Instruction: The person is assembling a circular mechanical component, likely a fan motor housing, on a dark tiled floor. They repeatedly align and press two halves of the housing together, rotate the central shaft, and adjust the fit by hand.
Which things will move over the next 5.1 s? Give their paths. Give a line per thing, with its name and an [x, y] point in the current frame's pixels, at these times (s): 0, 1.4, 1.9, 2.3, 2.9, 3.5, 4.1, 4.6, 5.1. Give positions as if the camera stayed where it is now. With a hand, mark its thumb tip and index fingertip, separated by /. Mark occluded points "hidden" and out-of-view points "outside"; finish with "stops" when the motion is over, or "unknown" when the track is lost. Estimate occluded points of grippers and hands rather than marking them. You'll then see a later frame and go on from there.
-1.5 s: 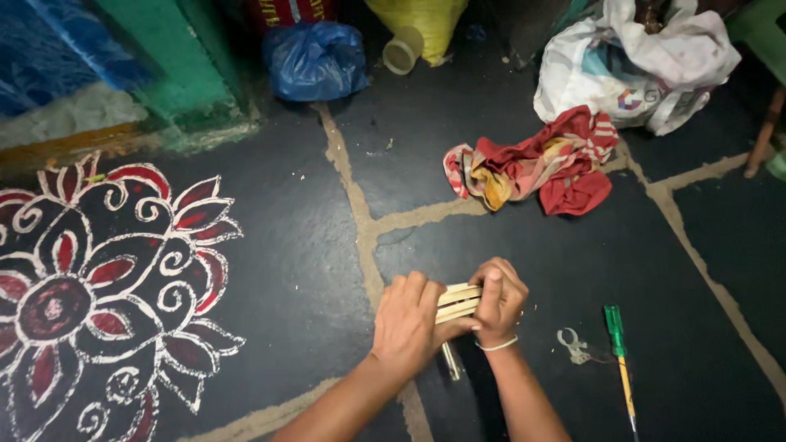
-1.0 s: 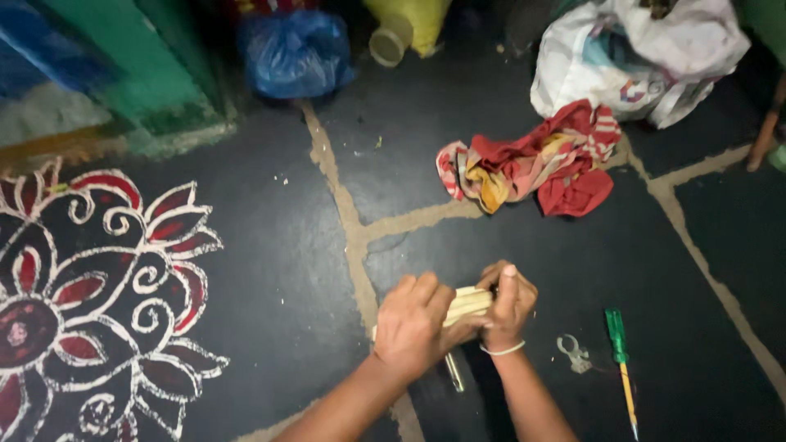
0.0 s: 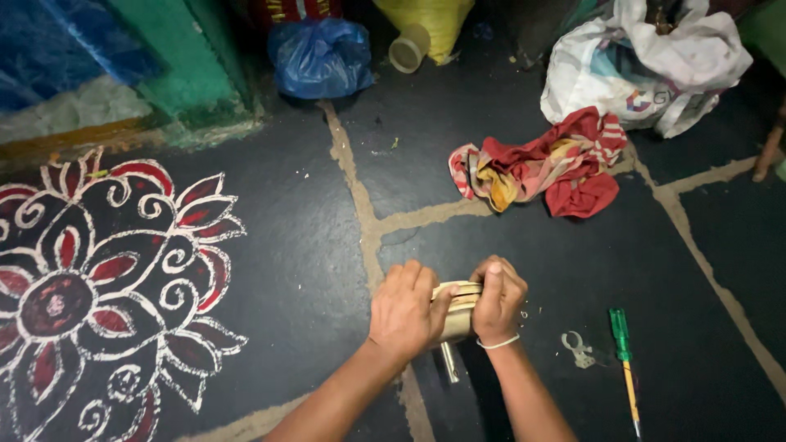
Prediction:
cream round fan motor housing with metal shaft: [445, 312] [435, 315] [446, 314] [448, 327] [454, 297] [450, 303] [439, 315] [425, 307] [414, 311]
left hand: [456, 292]/[434, 288] [440, 281]/[425, 286] [440, 332]/[420, 299] [449, 345]/[430, 310] [458, 263]/[438, 271] [410, 267]/[426, 279] [440, 335]/[428, 283] [446, 317]/[423, 283] [429, 309]/[406, 282]
right hand: [497, 264]/[479, 283] [486, 262]/[467, 284] [514, 256]/[490, 276] [493, 278]/[484, 289] [498, 248]/[487, 268] [494, 245]/[483, 264] [514, 258]/[488, 276] [474, 258]/[460, 282] [460, 256]/[445, 280]

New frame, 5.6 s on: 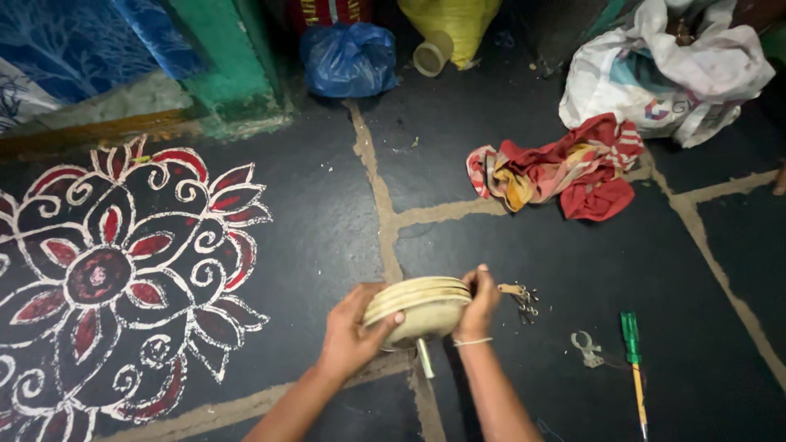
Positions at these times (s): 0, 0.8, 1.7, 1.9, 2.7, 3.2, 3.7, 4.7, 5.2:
cream round fan motor housing with metal shaft: [416, 311] [426, 293] [408, 300] [422, 293] [420, 298] [420, 297] [427, 283] [407, 279] [397, 287]
left hand: [402, 311]/[389, 285] [425, 264]/[413, 273] [366, 273]/[359, 290] [410, 267]/[402, 277] [385, 253]/[379, 273] [400, 265]/[395, 276] [416, 245]/[403, 261] [397, 246]/[392, 255] [352, 251]/[355, 268]
right hand: [484, 265]/[467, 282] [468, 252]/[458, 273] [467, 260]/[451, 279] [462, 254]/[454, 271] [501, 264]/[466, 277] [461, 253]/[448, 272] [473, 240]/[459, 263] [446, 233]/[440, 257] [461, 243]/[439, 263]

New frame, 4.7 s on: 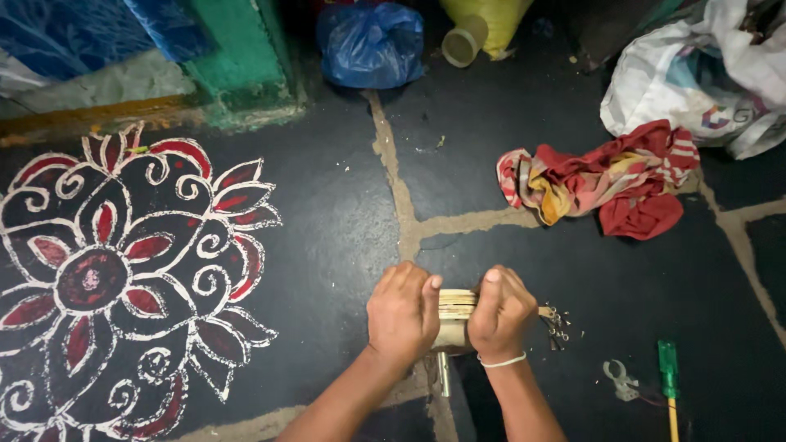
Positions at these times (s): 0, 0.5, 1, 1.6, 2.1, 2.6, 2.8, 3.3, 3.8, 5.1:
cream round fan motor housing with metal shaft: [447, 320] [430, 321] [444, 333] [434, 314] [447, 335] [485, 314] [486, 315] [478, 319] [449, 313] [437, 323]
left hand: [437, 281]/[430, 289] [383, 280]/[384, 297] [414, 300]/[414, 308] [392, 272]/[390, 289] [419, 302]/[416, 313] [482, 287]/[470, 292] [483, 287]/[472, 290] [469, 286]/[460, 294] [406, 274]/[404, 289] [385, 284]/[387, 299]
right hand: [497, 273]/[485, 295] [505, 274]/[476, 291] [505, 293]/[487, 305] [498, 262]/[474, 281] [511, 300]/[485, 312] [545, 280]/[517, 290] [552, 281]/[526, 294] [533, 279]/[512, 299] [539, 281]/[503, 294] [528, 294]/[495, 302]

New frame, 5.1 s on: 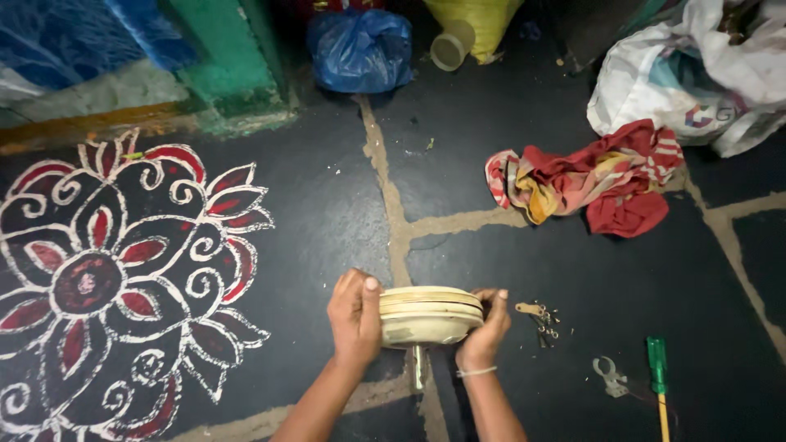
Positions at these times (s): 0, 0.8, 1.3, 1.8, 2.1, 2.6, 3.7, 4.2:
cream round fan motor housing with metal shaft: [424, 317] [424, 317] [405, 313] [406, 311] [419, 325] [405, 324] [376, 328] [363, 330]
left hand: [372, 279]/[374, 294] [409, 280]/[402, 285] [374, 261]/[370, 276] [336, 275]/[351, 297] [388, 289]/[383, 301] [402, 283]/[390, 290] [335, 296]/[333, 307] [357, 298]/[350, 303]
right hand: [512, 288]/[481, 296] [487, 279]/[469, 297] [456, 257]/[446, 279] [482, 270]/[459, 294] [478, 280]/[460, 298] [449, 281]/[444, 299] [440, 284]/[424, 303] [417, 282]/[409, 301]

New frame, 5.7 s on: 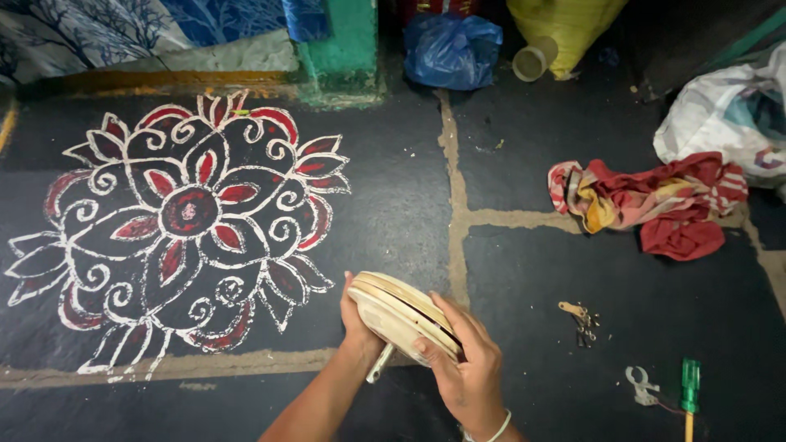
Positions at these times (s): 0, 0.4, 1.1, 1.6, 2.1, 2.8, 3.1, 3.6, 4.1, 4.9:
cream round fan motor housing with metal shaft: [403, 319] [435, 307] [446, 307] [447, 305] [446, 313] [420, 317] [415, 318] [409, 323] [399, 322] [404, 339]
left hand: [345, 274]/[383, 273] [370, 272]/[402, 277] [433, 308]/[438, 276] [444, 304]/[444, 266] [446, 313]/[432, 283] [413, 327]/[386, 288] [416, 319]/[398, 282] [404, 324]/[388, 293] [371, 333]/[349, 308] [397, 343]/[361, 317]
right hand: [421, 337]/[439, 296] [453, 311]/[468, 279] [468, 320]/[474, 278] [467, 313]/[474, 277] [463, 311]/[466, 282] [441, 332]/[449, 294] [432, 326]/[438, 290] [427, 326]/[431, 293] [423, 326]/[425, 293] [424, 341]/[425, 308]

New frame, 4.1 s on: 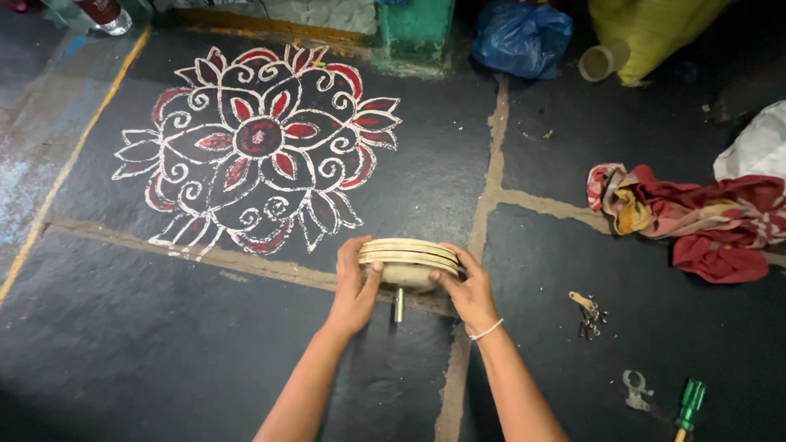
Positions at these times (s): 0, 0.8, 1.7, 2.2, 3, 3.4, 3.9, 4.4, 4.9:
cream round fan motor housing with metal shaft: [408, 264] [407, 277] [432, 303] [462, 316] [461, 318] [464, 319] [463, 320] [462, 315] [467, 311]
left hand: [380, 265]/[367, 238] [399, 278]/[375, 247] [392, 274]/[382, 277] [446, 262]/[430, 270] [453, 250]/[439, 270] [421, 267]/[418, 270] [443, 251]/[437, 263] [445, 250]/[433, 262] [438, 271]/[430, 276]
right hand: [428, 275]/[439, 248] [424, 283]/[434, 257] [470, 275]/[469, 274] [513, 278]/[507, 293] [511, 272]/[511, 297] [521, 283]/[514, 302] [520, 290]/[513, 306] [531, 293]/[530, 305] [586, 345]/[599, 344]

